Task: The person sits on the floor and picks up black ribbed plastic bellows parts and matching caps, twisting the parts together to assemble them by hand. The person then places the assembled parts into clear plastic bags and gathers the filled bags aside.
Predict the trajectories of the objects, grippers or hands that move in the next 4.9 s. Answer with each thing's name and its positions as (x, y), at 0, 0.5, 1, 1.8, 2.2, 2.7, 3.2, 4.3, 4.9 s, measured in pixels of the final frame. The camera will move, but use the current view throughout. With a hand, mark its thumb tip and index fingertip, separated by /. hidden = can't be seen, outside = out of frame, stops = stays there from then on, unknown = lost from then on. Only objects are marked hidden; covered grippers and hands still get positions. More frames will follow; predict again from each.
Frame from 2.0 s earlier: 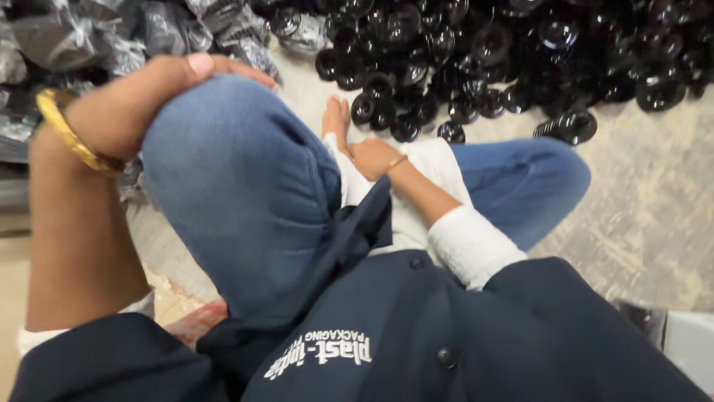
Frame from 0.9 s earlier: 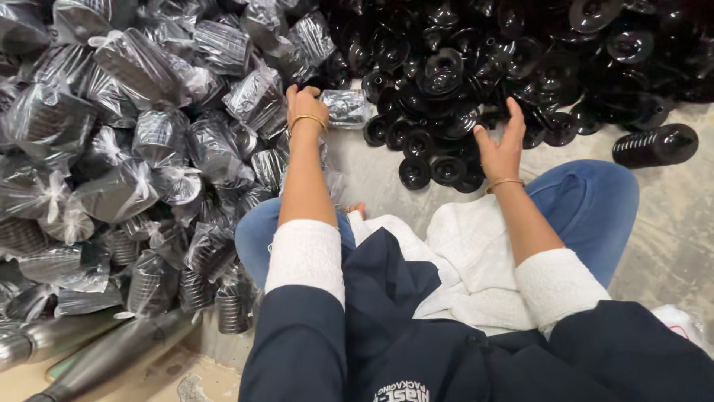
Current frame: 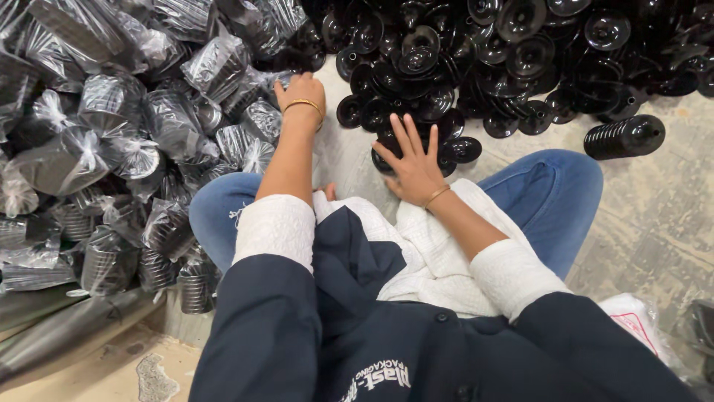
stack of black plastic discs: hidden hidden hidden (365, 88) (345, 79) (362, 88) (373, 104) (361, 93) (368, 98)
clear bag of black discs: (284, 87) (291, 95) (299, 105) stops
black plastic disc: hidden hidden hidden hidden hidden (481, 105) (453, 105) (456, 110) (464, 104)
left hand: (313, 97)/(314, 91) (317, 73)/(305, 51) (375, 84)/(378, 27) (379, 84)/(353, 52) (373, 77)/(334, 53) (387, 94)/(365, 62) (391, 107)/(384, 81) (379, 94)/(367, 70) (389, 106)/(370, 73)
right hand: (388, 181)/(375, 144) (398, 168)/(386, 140) (426, 125)/(425, 112) (427, 124)/(432, 106) (442, 126)/(448, 112) (466, 114)/(493, 82) (456, 129)/(460, 91) (463, 113)/(473, 85) (465, 117)/(472, 94)

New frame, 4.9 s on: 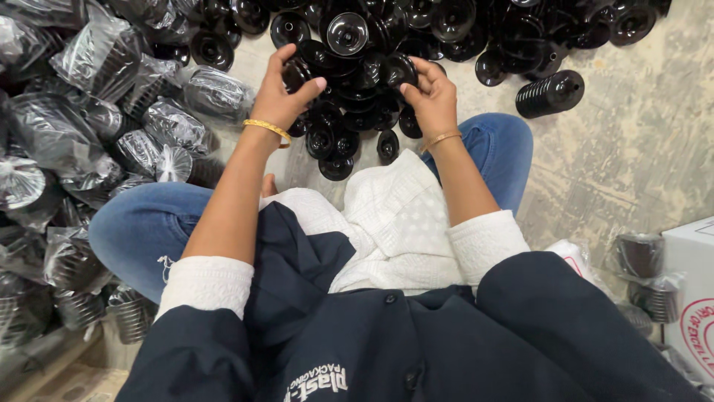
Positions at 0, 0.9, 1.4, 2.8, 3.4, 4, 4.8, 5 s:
stack of black plastic discs: (299, 77) (339, 98) (336, 97) (149, 45) (111, 62) (104, 60) (323, 95) (319, 90)
left hand: (322, 84)/(296, 48) (352, 104)/(339, 79) (354, 104)/(339, 77) (167, 29)/(124, 20) (109, 35)/(68, 45) (107, 29)/(66, 39) (348, 120)/(330, 67) (344, 109)/(322, 61)
right hand: (403, 87)/(407, 62) (358, 121)/(358, 90) (352, 126)/(350, 91) (364, 111)/(352, 94) (361, 110)/(351, 97) (359, 112)/(349, 99) (370, 102)/(363, 92) (382, 95)/(373, 87)

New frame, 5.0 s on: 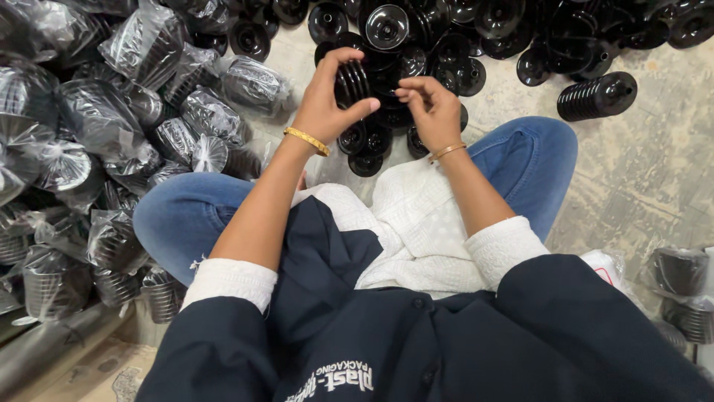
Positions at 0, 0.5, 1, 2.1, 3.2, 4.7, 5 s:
stack of black plastic discs: (353, 84) (339, 74) (335, 69) (348, 79) (363, 84) (475, 59) (475, 59)
black plastic disc: hidden (440, 62) (411, 65) hidden hidden hidden hidden
left hand: (376, 104)/(358, 54) (364, 84)/(338, 51) (357, 75)/(333, 46) (364, 67)/(352, 55) (379, 87)/(366, 56) (203, 200)/(174, 181) (215, 201)/(175, 186)
right hand: (414, 91)/(406, 82) (424, 60)/(440, 58) (419, 65)/(426, 53) (373, 94)/(376, 77) (371, 127)/(382, 79) (381, 114)/(391, 71) (376, 119)/(381, 78)

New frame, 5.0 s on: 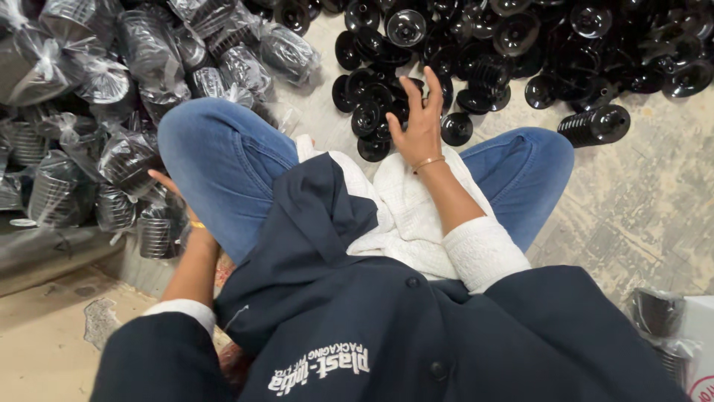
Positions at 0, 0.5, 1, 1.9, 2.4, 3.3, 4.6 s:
clear bag of black discs: (245, 71) (245, 71) (245, 71) (245, 71) (245, 71) (245, 71) (255, 47)
left hand: (223, 165)/(189, 143) (232, 175)/(193, 153) (237, 170)/(204, 148) unknown
right hand: (390, 117)/(401, 78) (343, 163)/(337, 140) (351, 156)/(346, 146) (353, 158)/(347, 147) (356, 157)/(350, 146) (356, 154)/(351, 144) (245, 121)/(249, 38)

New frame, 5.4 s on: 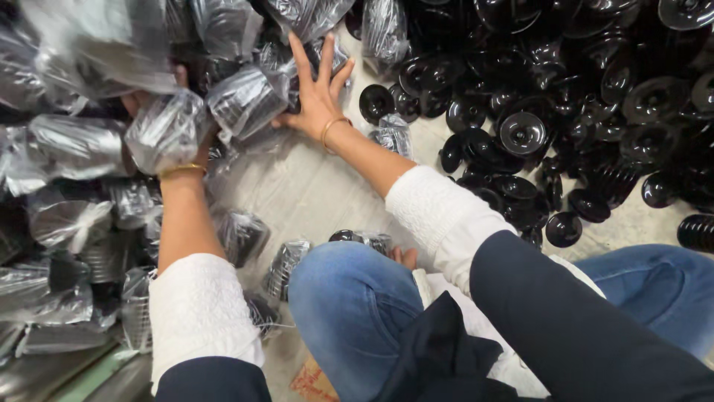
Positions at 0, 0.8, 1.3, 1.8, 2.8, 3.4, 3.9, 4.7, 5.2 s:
stack of black plastic discs: (614, 182) (614, 182) (614, 182) (614, 182) (614, 182) (603, 164) (590, 179) stops
black plastic disc: hidden hidden (537, 157) (492, 199) (501, 166) (506, 173) (513, 174) hidden hidden
clear bag of black discs: (318, 61) (348, 139) hidden hidden hidden hidden hidden hidden hidden
left hand: (211, 98)/(181, 64) (295, 315)/(298, 264) unknown
right hand: (268, 124)/(293, 27) (481, 201)/(486, 161) (520, 160)/(539, 139) (473, 219)/(500, 180) (502, 182)/(510, 168) (545, 170)/(606, 136) (556, 192)/(582, 163) (566, 192)/(578, 173) (570, 191)/(576, 173)

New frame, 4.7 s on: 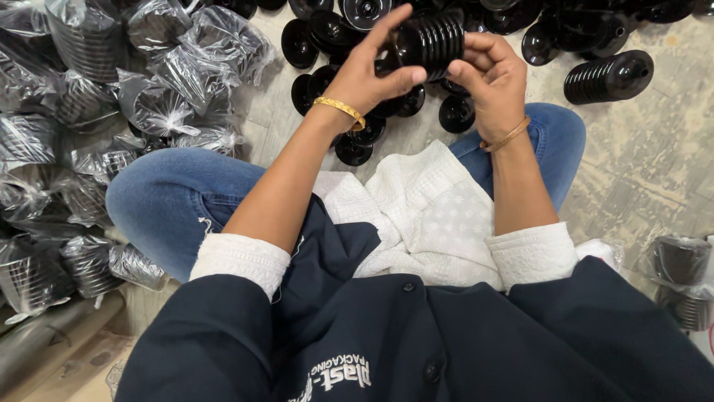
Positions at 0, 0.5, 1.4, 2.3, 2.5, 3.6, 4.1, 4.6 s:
stack of black plastic discs: (428, 42) (425, 46) (405, 56) (411, 60) (411, 57) (404, 63) (405, 79) (398, 72)
left hand: (421, 80)/(405, 9) (422, 79)/(406, 15) (417, 86)/(403, 25) (416, 100)/(408, 24) (413, 98)/(406, 23) (413, 74)/(403, 21) (410, 77)/(411, 35) (408, 61)/(401, 27)
right hand: (450, 67)/(460, 42) (453, 65)/(458, 43) (435, 76)/(436, 44) (422, 76)/(440, 44) (413, 81)/(438, 43) (455, 54)/(480, 27) (449, 52)/(462, 34) (414, 85)/(418, 47)

